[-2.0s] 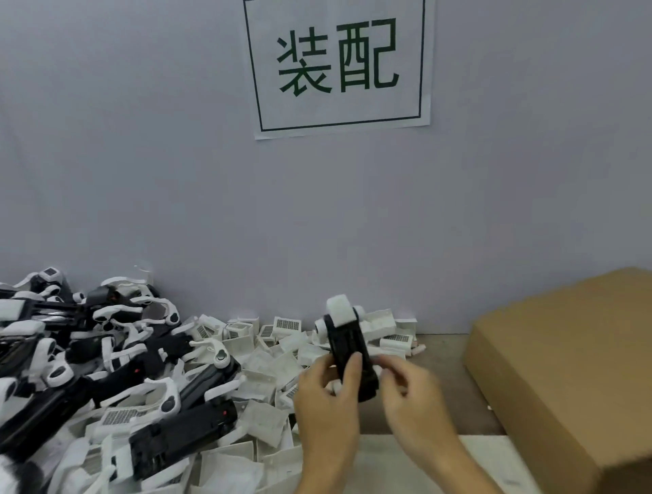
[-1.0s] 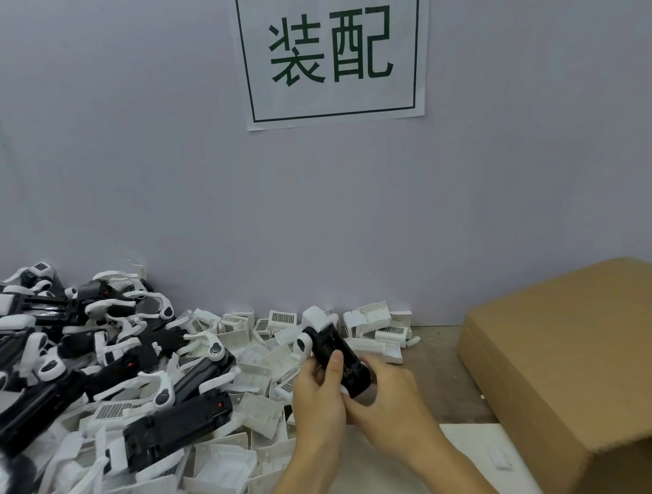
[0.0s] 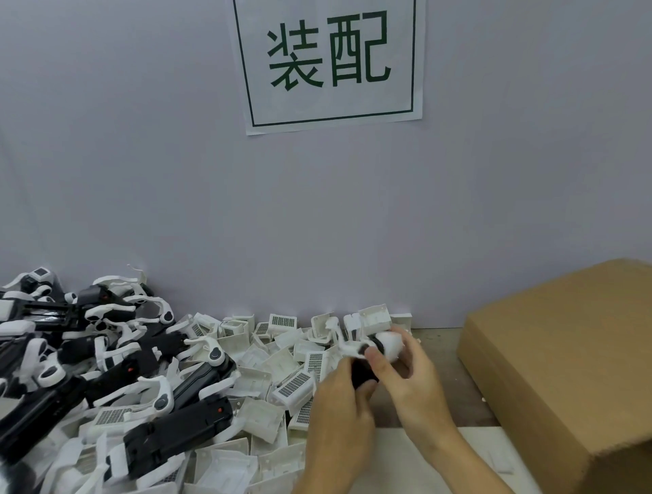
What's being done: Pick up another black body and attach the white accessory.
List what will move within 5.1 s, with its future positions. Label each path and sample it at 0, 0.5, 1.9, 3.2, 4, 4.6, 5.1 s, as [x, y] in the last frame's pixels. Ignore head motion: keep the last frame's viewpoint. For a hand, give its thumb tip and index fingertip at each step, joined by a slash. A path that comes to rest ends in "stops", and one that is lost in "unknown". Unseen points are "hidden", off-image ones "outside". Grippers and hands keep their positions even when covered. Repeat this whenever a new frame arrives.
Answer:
black robot dog body with white legs: [371, 359] [338, 367] [333, 375] [336, 371] [358, 363] [269, 344] [291, 348]
white vented cover: [281, 461] [281, 461] [281, 461] [281, 461] [281, 461] [311, 447] [333, 436]
left hand: [366, 381]/[377, 362] [357, 356]/[348, 362] [324, 359]/[335, 354] [331, 350]/[335, 344] [352, 349]/[361, 360] [260, 325]/[281, 331] [287, 330]/[306, 340]
right hand: [366, 349]/[380, 328] [410, 350]/[399, 337] [340, 403]/[326, 381] [347, 401]/[329, 370] [364, 356]/[357, 346] [299, 440]/[301, 384] [350, 409]/[332, 410]

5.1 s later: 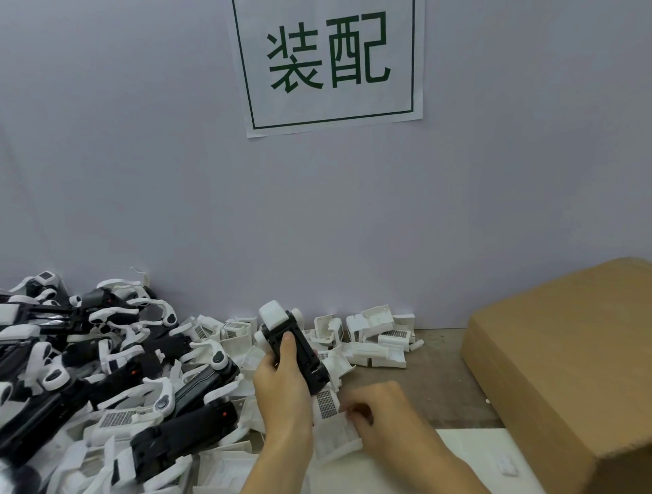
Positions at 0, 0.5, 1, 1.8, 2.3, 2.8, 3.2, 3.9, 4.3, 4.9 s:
black robot dog body with white legs: [293, 349] [340, 364] [342, 364] [353, 372] [352, 372] [348, 366] [345, 364] [368, 367] [353, 370] [362, 369]
white vented cover: [335, 437] [382, 352] [348, 357] [375, 339] [352, 348] [352, 357] [368, 339] [367, 370] [352, 372] [362, 369]
left hand: [289, 331]/[308, 341] [339, 342]/[343, 342] [346, 345]/[351, 345] [344, 338]/[374, 349] [339, 339]/[370, 348] [341, 359]/[363, 351] [343, 345]/[358, 343] [365, 351]/[378, 349] [340, 338]/[363, 376] [354, 353]/[371, 369]
right hand: [352, 410]/[335, 410] [396, 343]/[394, 343] [369, 346]/[362, 334] [366, 342]/[374, 321] [377, 369]/[329, 347] [344, 365]/[349, 340] [359, 353]/[365, 338] [364, 340]/[349, 359] [358, 345]/[342, 367] [366, 349]/[351, 355]

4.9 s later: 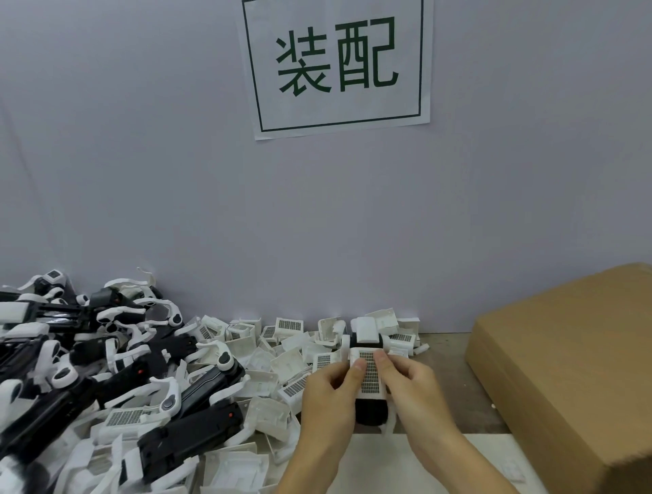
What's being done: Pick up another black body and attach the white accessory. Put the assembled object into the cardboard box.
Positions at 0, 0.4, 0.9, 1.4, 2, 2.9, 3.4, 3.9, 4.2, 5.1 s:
black robot dog body with white legs: [368, 373] [362, 369] [364, 362] [387, 373] [403, 364] hidden hidden hidden hidden hidden
white vented cover: [368, 373] [361, 367] [366, 352] [389, 355] hidden hidden hidden hidden hidden hidden
black robot dog body with white legs: [187, 441] [187, 441] [187, 441] [187, 441] [187, 441] [187, 441] [279, 408] [357, 380] [398, 365] [329, 348]
left hand: [360, 357]/[377, 372] [354, 352]/[374, 363] [341, 346]/[374, 356] [345, 350]/[350, 334] [333, 348]/[346, 342] unknown
right hand: [372, 352]/[357, 358] [365, 363]/[359, 354] [347, 375]/[360, 344] [396, 366]/[388, 379] [412, 388]/[402, 381] unknown

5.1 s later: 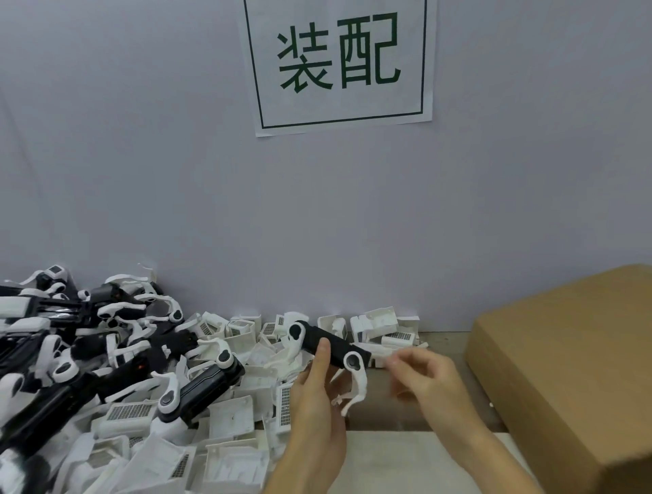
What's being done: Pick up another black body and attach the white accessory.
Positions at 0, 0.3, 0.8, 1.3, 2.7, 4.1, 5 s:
black robot dog body with white legs: [328, 346] [340, 354] [354, 364] [358, 359] [335, 375] [345, 372] [345, 373]
left hand: [333, 341]/[349, 354] [336, 343]/[363, 357] [356, 351]/[365, 347] [369, 367]/[355, 347] [325, 339]/[354, 354] [332, 358]/[347, 357] [332, 361]/[346, 356]
right hand: [383, 362]/[379, 369] [349, 382]/[340, 376] [344, 403]/[350, 377] [362, 390]/[353, 348] [399, 353]/[390, 336] [344, 416]/[332, 385] [352, 422]/[330, 382]

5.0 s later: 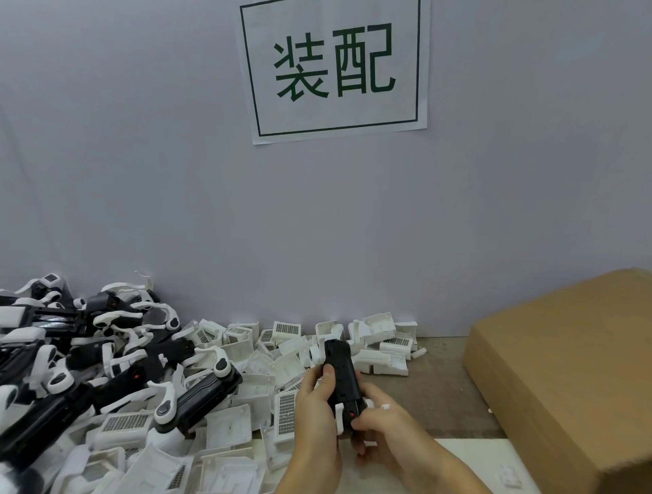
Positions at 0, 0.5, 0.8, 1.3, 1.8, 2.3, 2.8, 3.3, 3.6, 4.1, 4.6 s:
black robot dog body with white legs: [343, 381] [346, 381] [344, 381] [345, 380] [344, 378] [283, 348] [249, 351] [258, 353] [312, 356] [334, 379] [343, 373]
white vented cover: hidden hidden hidden hidden hidden hidden hidden [343, 409] [383, 379] [359, 359] [399, 362]
left hand: [330, 368]/[344, 363] [337, 369]/[339, 358] [333, 369]/[339, 360] [334, 370]/[341, 361] [335, 364]/[344, 359] [292, 336]/[269, 339] [281, 329]/[249, 341] [286, 335]/[261, 345] [331, 337]/[327, 361] [347, 362]/[334, 373] [346, 369]/[329, 352]
right hand: [351, 430]/[328, 390] [346, 418]/[328, 396] [354, 432]/[328, 392] [347, 419]/[328, 392] [341, 420]/[330, 390] [368, 408]/[351, 384] [301, 443]/[288, 421] [334, 412]/[333, 396] [403, 367]/[391, 391] [370, 378]/[360, 354] [387, 364]/[405, 337]

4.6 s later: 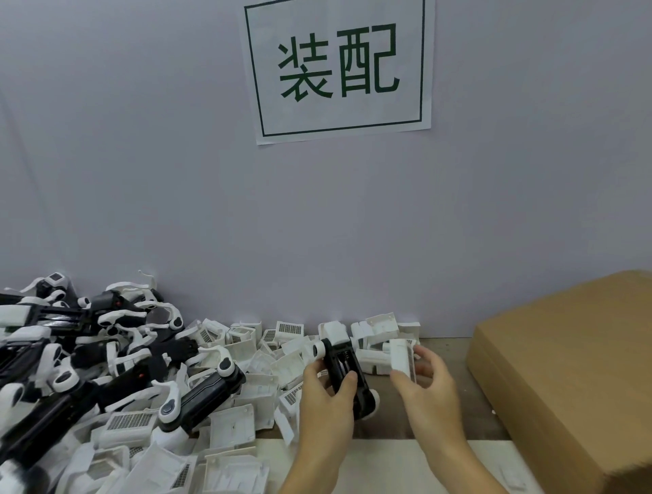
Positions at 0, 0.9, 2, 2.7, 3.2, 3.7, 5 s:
black robot dog body with white legs: [346, 373] [347, 370] [362, 381] [359, 378] [348, 367] [383, 378] [353, 365]
white vented cover: [402, 362] [352, 371] [363, 384] [359, 377] [346, 362] [390, 357] [357, 381]
left hand: [350, 369]/[332, 351] [353, 360]/[340, 362] [351, 359]/[360, 365] [358, 373]/[368, 367] [341, 358]/[353, 361] [329, 351]/[321, 334] [324, 356]/[315, 371]
right hand: [391, 364]/[409, 338] [344, 384]/[360, 348] [364, 362]/[352, 369] [364, 378]/[353, 369] [342, 378]/[349, 358] [405, 358]/[379, 373] [406, 384]/[393, 339]

